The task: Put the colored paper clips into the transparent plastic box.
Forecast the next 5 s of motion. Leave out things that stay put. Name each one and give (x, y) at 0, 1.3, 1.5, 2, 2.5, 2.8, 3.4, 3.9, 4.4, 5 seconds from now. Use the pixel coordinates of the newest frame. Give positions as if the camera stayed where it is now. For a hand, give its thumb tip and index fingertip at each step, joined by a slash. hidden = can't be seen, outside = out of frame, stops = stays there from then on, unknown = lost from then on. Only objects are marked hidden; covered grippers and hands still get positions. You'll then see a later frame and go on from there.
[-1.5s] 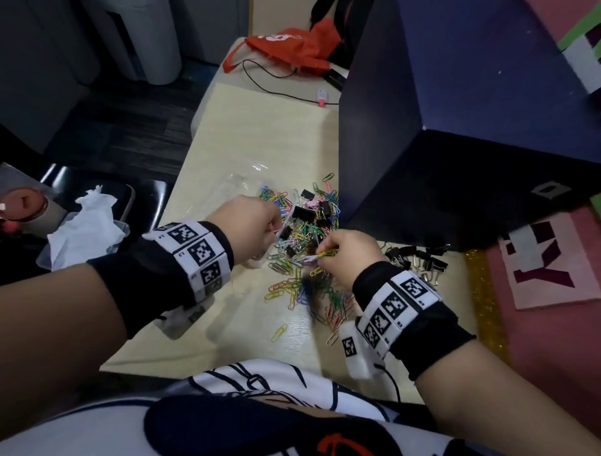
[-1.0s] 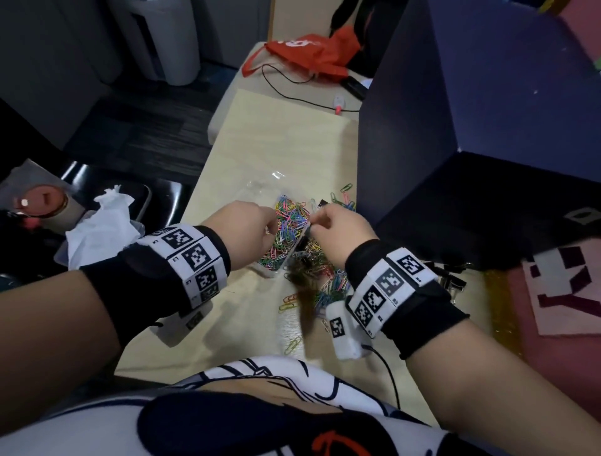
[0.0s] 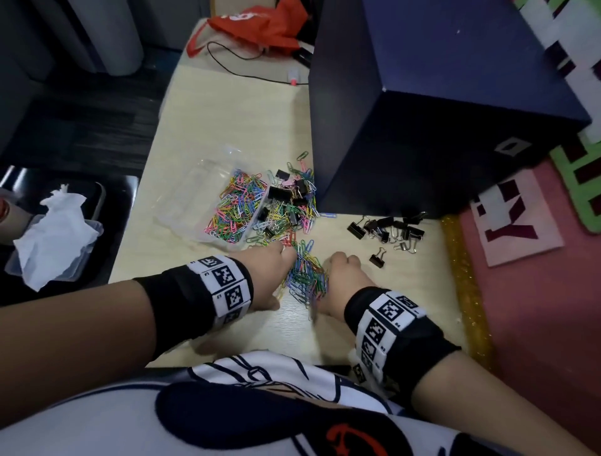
handful of colored paper clips: (305, 275) (227, 184) (228, 181) hidden hidden hidden hidden hidden hidden hidden
small black binder clip: (269, 233) (269, 233) (269, 233) (269, 233) (269, 233) (301, 246) (366, 222) hidden hidden hidden
left hand: (276, 308)/(283, 262) (219, 214)/(223, 205) (220, 210)/(224, 206) (258, 234)/(249, 210) (264, 268)/(273, 258) (274, 271)/(284, 262) (267, 243)/(279, 234) (262, 240)/(277, 232) (261, 249)/(277, 233) (271, 248)/(283, 241)
right hand: (315, 303)/(331, 266) (238, 196)/(245, 183) (254, 188)/(257, 177) (323, 254)/(307, 233) (321, 252)/(310, 231) (303, 255)/(293, 232) (369, 222)/(369, 215) (319, 254)/(298, 232) (308, 250)/(286, 213) (305, 241)/(300, 221)

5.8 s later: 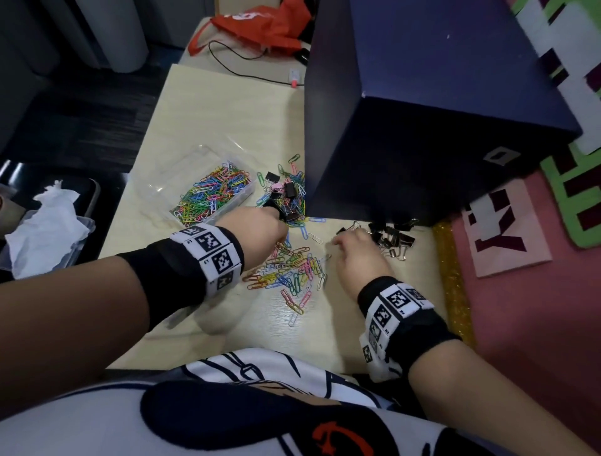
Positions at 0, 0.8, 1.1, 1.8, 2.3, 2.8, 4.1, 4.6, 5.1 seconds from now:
large handful of colored paper clips: (289, 271) (299, 285) (288, 281) (288, 281) (285, 272) (275, 279) stops
large black binder clip: (273, 207) (273, 207) (273, 207) (273, 207) (273, 207) (273, 207) (229, 236) (254, 236) (348, 235)
left hand: (270, 235)/(282, 236) (287, 263)/(298, 251) (281, 270)/(293, 253) (259, 256)/(253, 244) (267, 284)/(279, 265) (246, 270)/(250, 260) (231, 234)/(231, 229) (255, 240)/(262, 218) (283, 231)/(296, 207)
right hand: (343, 253)/(334, 237) (341, 264)/(329, 243) (319, 254)/(311, 219) (349, 279)/(356, 260) (311, 280)/(304, 259) (302, 258)/(287, 238) (278, 243)/(253, 213) (279, 247)/(276, 227) (352, 239)/(357, 231)

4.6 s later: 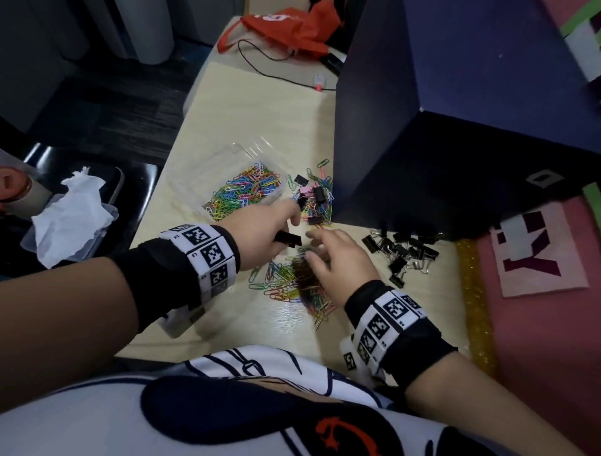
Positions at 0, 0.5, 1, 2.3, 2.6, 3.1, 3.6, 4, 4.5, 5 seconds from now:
transparent plastic box: (233, 184) (233, 184) (233, 184) (233, 184) (233, 184) (233, 184) (233, 184) (233, 184) (233, 184) (242, 195)
large black binder clip: (288, 239) (377, 244) hidden hidden hidden hidden hidden hidden hidden hidden
small black binder clip: hidden hidden (295, 247) hidden hidden (285, 225) (324, 241) (356, 254) hidden hidden
left hand: (286, 243)/(294, 221) (311, 235)/(325, 212) (291, 247)/(294, 237) (266, 259)/(275, 251) (265, 254)/(282, 249) (267, 248)/(288, 235) (270, 265)/(282, 255) (269, 253)/(279, 239) (272, 236)/(280, 203) (263, 245)/(255, 230)
right hand: (308, 251)/(306, 231) (380, 249)/(385, 241) (344, 247)/(336, 237) (380, 240)/(378, 238) (344, 263)/(328, 242) (318, 261)/(304, 247) (329, 259)/(304, 238) (366, 277)/(358, 254) (345, 276)/(339, 255) (315, 270)/(310, 243)

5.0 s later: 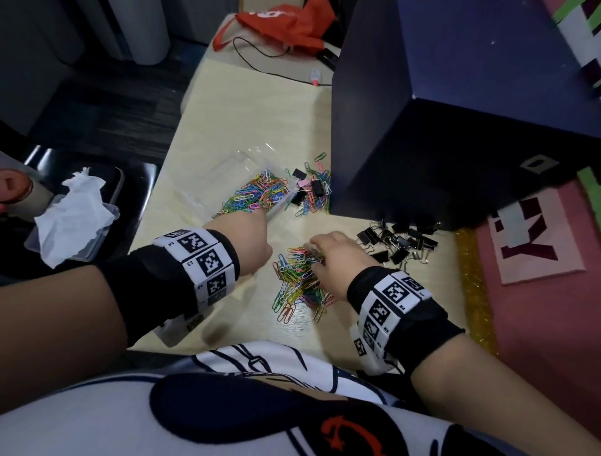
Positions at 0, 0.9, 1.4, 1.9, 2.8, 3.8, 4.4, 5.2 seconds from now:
large handful of colored paper clips: (300, 277) (300, 251) (261, 190) (258, 196) hidden hidden hidden hidden
bunch of colored paper clips: hidden hidden hidden (283, 262) (305, 273) (302, 235) (264, 191) hidden
left hand: (262, 238)/(255, 223) (290, 251)/(285, 236) (250, 204)/(250, 185) (258, 245)/(261, 240) (282, 306)/(292, 265) (279, 231)/(276, 226) (258, 225)/(263, 194) (252, 224)/(249, 216)
right hand: (315, 262)/(309, 236) (315, 256)/(310, 244) (270, 193)/(272, 172) (308, 253)/(283, 220) (323, 283)/(320, 259) (303, 237)/(302, 234) (288, 202)/(264, 188) (305, 193)/(288, 191)

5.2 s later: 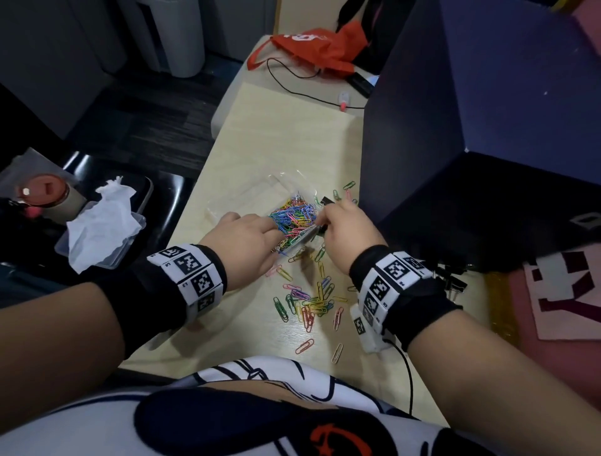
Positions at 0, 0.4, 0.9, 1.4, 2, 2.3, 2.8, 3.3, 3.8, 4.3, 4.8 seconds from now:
small bunch of colored paper clips: (308, 296) (308, 296) (308, 296) (308, 296) (324, 313) (330, 314) (313, 308) (324, 274) (296, 212) hidden hidden
left hand: (279, 254)/(276, 243) (280, 247)/(277, 243) (283, 250)/(285, 239) (269, 278)/(272, 274) (290, 343)/(299, 293) (308, 353)/(307, 301) (288, 294)/(286, 288) (297, 260)/(295, 250) (277, 222)/(275, 209) (282, 241)/(282, 229) (293, 316)/(296, 291)
right hand: (335, 226)/(317, 222) (310, 282)/(292, 268) (318, 275)/(304, 245) (344, 280)/(319, 253) (352, 348)/(352, 335) (348, 308)/(351, 292) (322, 312)/(316, 292) (327, 273)/(323, 267) (313, 207)/(307, 196) (329, 242)/(314, 240) (337, 305)/(329, 279)

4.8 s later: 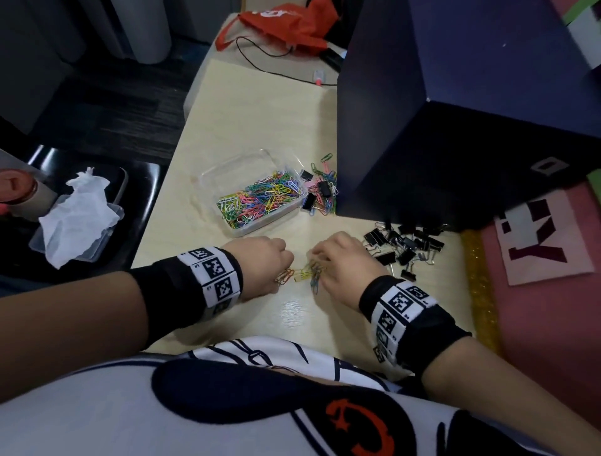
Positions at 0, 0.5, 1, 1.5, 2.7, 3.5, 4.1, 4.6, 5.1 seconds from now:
transparent plastic box: (252, 191) (252, 191) (252, 191) (252, 191) (252, 191) (252, 191) (252, 191) (252, 191) (262, 201)
few colored paper clips: (301, 275) (293, 275) (275, 235) (257, 187) hidden hidden hidden hidden hidden
few colored paper clips: hidden hidden (292, 278) (292, 278) (294, 269) (294, 268) (293, 266) (291, 210) hidden
left hand: (279, 287)/(281, 263) (279, 265)/(278, 265) (269, 231)/(270, 230) (257, 192)/(258, 185) (251, 258)/(258, 255) (273, 253)/(275, 245) (276, 258)/(273, 255) (268, 201)/(262, 200) (237, 196)/(233, 201)
right hand: (321, 272)/(312, 249) (313, 278)/(299, 265) (309, 263)/(309, 249) (297, 205)/(295, 194) (309, 271)/(299, 254) (309, 268)/(307, 241) (301, 266)/(294, 258) (292, 221)/(291, 219) (285, 279)/(276, 244)

